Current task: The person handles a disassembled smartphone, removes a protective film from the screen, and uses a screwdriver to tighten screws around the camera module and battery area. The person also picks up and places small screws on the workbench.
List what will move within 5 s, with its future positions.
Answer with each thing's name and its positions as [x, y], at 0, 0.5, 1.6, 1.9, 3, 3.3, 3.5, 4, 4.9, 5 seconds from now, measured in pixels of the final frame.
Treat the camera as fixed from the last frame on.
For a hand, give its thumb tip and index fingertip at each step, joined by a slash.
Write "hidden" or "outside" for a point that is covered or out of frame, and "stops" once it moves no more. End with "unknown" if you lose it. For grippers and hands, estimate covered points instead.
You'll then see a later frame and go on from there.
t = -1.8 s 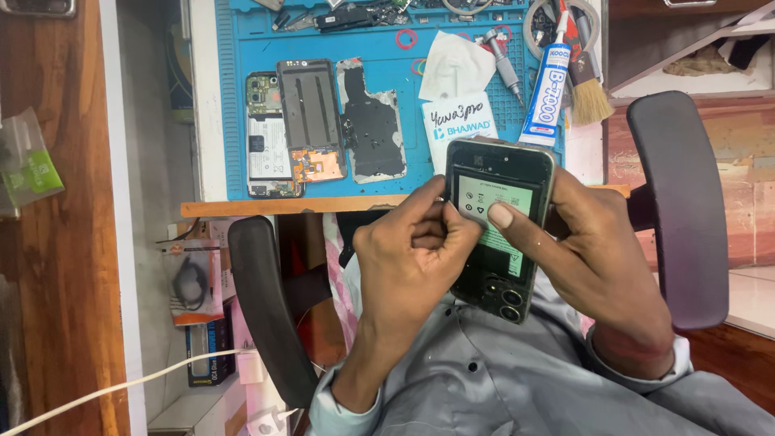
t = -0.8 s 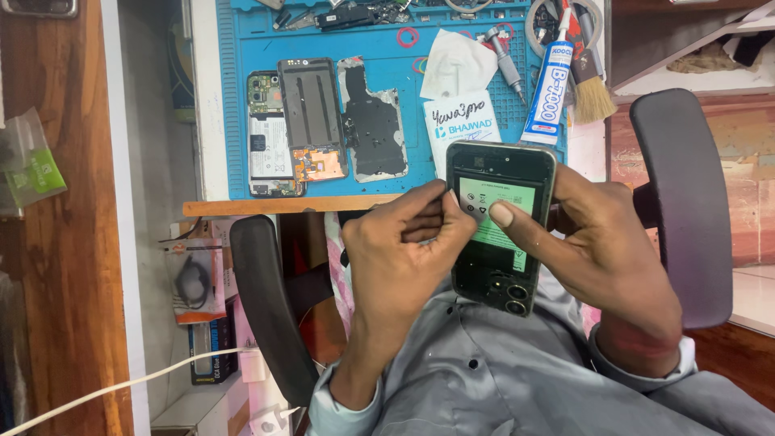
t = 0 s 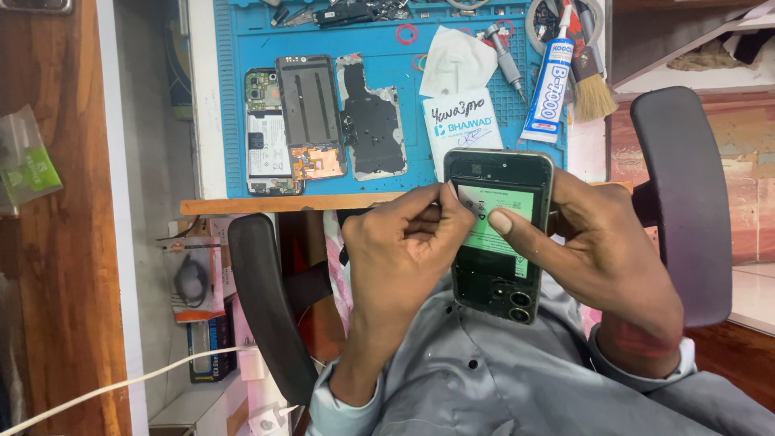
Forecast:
black smartphone with back cover off: [498, 234] [503, 233] [512, 121] [493, 149] [444, 133] [396, 163] [385, 168] [385, 168] [397, 172] [398, 172]
white Bhajwad bubble pouch: [464, 131] [464, 131] [476, 168] [460, 162] [489, 107] [418, 150] [396, 156] [400, 164] [422, 153] [430, 146]
left hand: [455, 190]/[454, 198] [453, 192]/[452, 200] [430, 164]/[381, 100] [422, 120]/[399, 74] [418, 134]/[401, 99] [353, 154]/[343, 105] [370, 151]/[371, 116] [390, 160]/[331, 120] [354, 182]/[308, 118] [364, 186]/[315, 121]
right hand: [500, 218]/[494, 189] [507, 220]/[495, 192] [558, 128]/[590, 66] [519, 151]/[504, 136] [498, 171]/[533, 104] [467, 239]/[470, 179] [471, 233]/[457, 189] [461, 255]/[457, 205] [450, 219]/[450, 181] [452, 207]/[454, 176]

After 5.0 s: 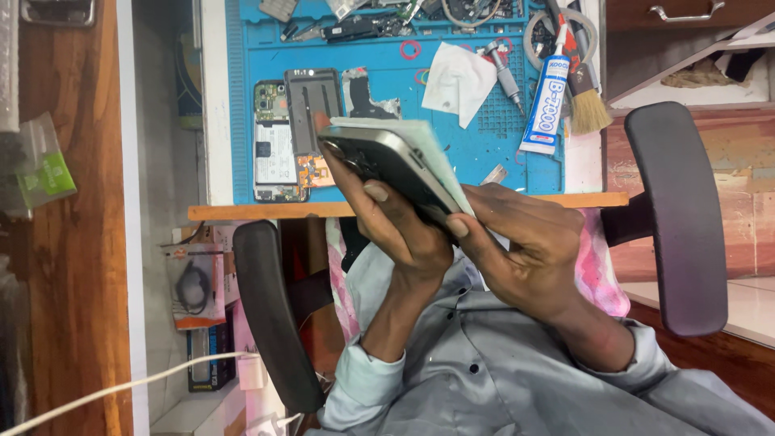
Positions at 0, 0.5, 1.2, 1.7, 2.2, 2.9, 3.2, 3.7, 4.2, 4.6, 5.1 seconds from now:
black smartphone with back cover off: [400, 182] [440, 182] [437, 166] [426, 173] [413, 176] [416, 169] [404, 172] [399, 201] [437, 194] [443, 206] [449, 256]
white Bhajwad bubble pouch: [430, 157] [485, 155] [466, 159] [468, 168] [434, 171] [432, 163] [476, 159] [618, 100] [593, 103] [653, 81] [653, 84]
left hand: [369, 194]/[323, 135] [411, 186]/[362, 128] [412, 150]/[423, 116] [417, 153]/[434, 121] [412, 160]/[402, 118] [402, 153]/[415, 128] [376, 135]/[426, 134] [448, 241]/[405, 106] [468, 234]/[430, 119] [445, 175]/[467, 147] [444, 220]/[481, 167]
right hand: [451, 215]/[452, 186] [477, 186]/[476, 189] [465, 240]/[470, 160] [484, 224]/[473, 171] [463, 288]/[456, 183] [450, 247]/[448, 198] [516, 215]/[504, 200] [668, 205]/[652, 175] [681, 192]/[661, 159] [737, 164]/[697, 125] [744, 163]/[704, 127]

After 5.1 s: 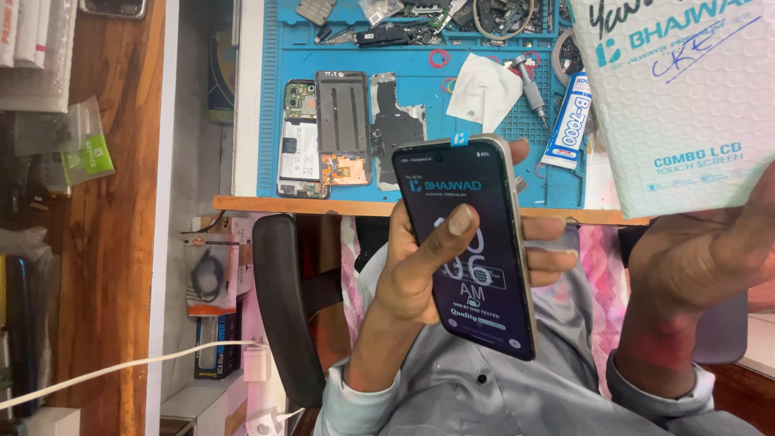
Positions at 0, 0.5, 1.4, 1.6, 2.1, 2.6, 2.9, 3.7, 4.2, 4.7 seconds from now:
black smartphone with back cover off: [466, 246] [470, 224] [437, 182] [416, 179] [412, 178] [472, 101] [467, 113] [466, 106] stops
white Bhajwad bubble pouch: [684, 94] [658, 99] [603, 110] [592, 114] [421, 151] [501, 112] [495, 107] [454, 158] stops
silver precision screwdriver: [532, 92] [532, 92] [532, 92] [532, 92] [532, 92] [532, 92] [532, 92] [543, 38] [424, 88] [483, 72]
left hand: [467, 207]/[505, 160] [441, 164]/[498, 164] [389, 130]/[445, 108] [366, 133]/[409, 114] [315, 162]/[389, 123] [460, 116]/[434, 56] [468, 134]/[455, 86] [392, 158]/[379, 113] [397, 165]/[391, 121] [397, 154]/[388, 125]
right hand: [773, 179]/[734, 140] [748, 179]/[714, 138] [702, 186]/[668, 153] [689, 188]/[654, 158] [458, 267]/[465, 197] [500, 151]/[503, 124] [487, 162]/[505, 127] [543, 66]/[552, 48] [424, 107]/[442, 47] [492, 81]/[524, 28]

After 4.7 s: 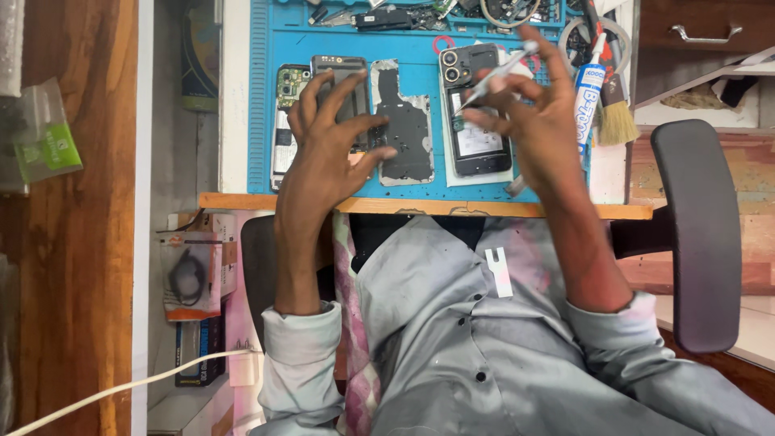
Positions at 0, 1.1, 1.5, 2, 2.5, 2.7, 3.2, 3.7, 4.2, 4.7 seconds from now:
silver precision screwdriver: [494, 78] [454, 94] [421, 98] [429, 97] [489, 65] [541, 16] [522, 19] [517, 22] [491, 26] [488, 32]
left hand: [392, 160]/[382, 129] [357, 117]/[357, 111] [373, 145]/[369, 136] [382, 149]/[383, 142] [398, 152]/[397, 144] [427, 169]/[440, 148] [437, 173]/[457, 135] [440, 173]/[456, 135] stops
right hand: [494, 85]/[526, 30] [435, 108]/[490, 45] [408, 115]/[443, 46] [414, 113]/[451, 45] [473, 81]/[517, 27] [519, 29]/outside [508, 32]/outside [502, 37]/outside [489, 41]/outside [499, 44]/outside

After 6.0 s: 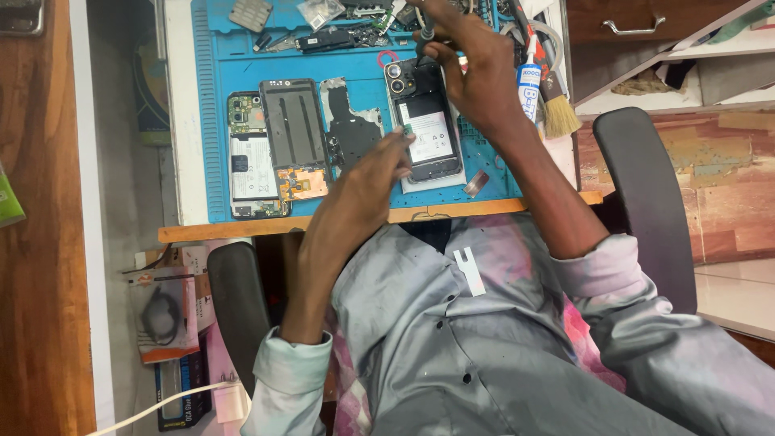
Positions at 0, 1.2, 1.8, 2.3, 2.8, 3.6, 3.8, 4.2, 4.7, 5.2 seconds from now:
silver precision screwdriver: [425, 34] [385, 113] [417, 108] [432, 110] [491, 125] [495, 130] stops
left hand: [397, 171]/[406, 140] [334, 157]/[325, 148] [376, 154]/[369, 147] [382, 152]/[375, 143] [410, 183]/[412, 173] [400, 190]/[417, 178] [404, 190]/[417, 170] [415, 191]/[420, 166] stops
right hand: [432, 44]/outside [376, 128]/[393, 60] [408, 120]/[441, 61] [421, 122]/[455, 66] [484, 132]/[516, 78] [481, 136]/[520, 84] [481, 137]/[520, 85] [487, 138]/[525, 88] stops

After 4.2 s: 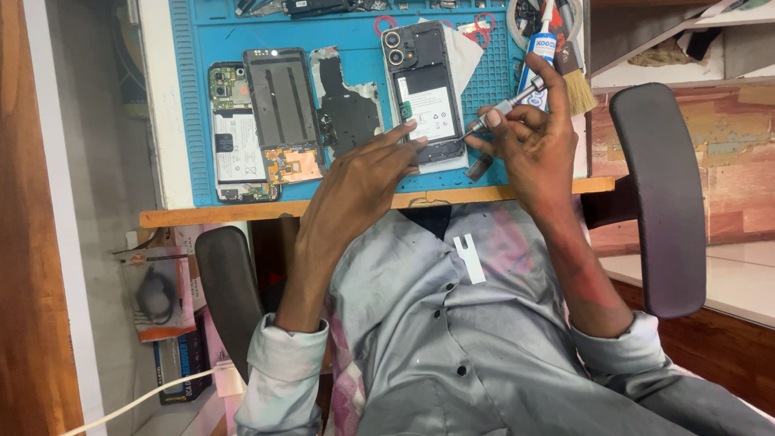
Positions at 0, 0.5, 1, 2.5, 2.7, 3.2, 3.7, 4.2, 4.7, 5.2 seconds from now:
silver precision screwdriver: [503, 108] [503, 108] [506, 108] [473, 132] [473, 130] [475, 129] [491, 118] [477, 121] stops
left hand: [414, 171]/[420, 145] [415, 172]/[419, 145] [417, 171]/[420, 145] [415, 169]/[419, 143] [408, 167]/[418, 149] [412, 153]/[413, 127] [425, 155]/[418, 138] [425, 156]/[417, 142] [424, 156]/[418, 144] [419, 156]/[416, 134]
right hand: [491, 114]/[534, 59] [488, 116]/[532, 60] [491, 114]/[537, 59] [493, 142]/[476, 109] [482, 141]/[474, 104] [482, 138]/[471, 105] [474, 128]/[531, 69] [464, 133]/[518, 68] stops

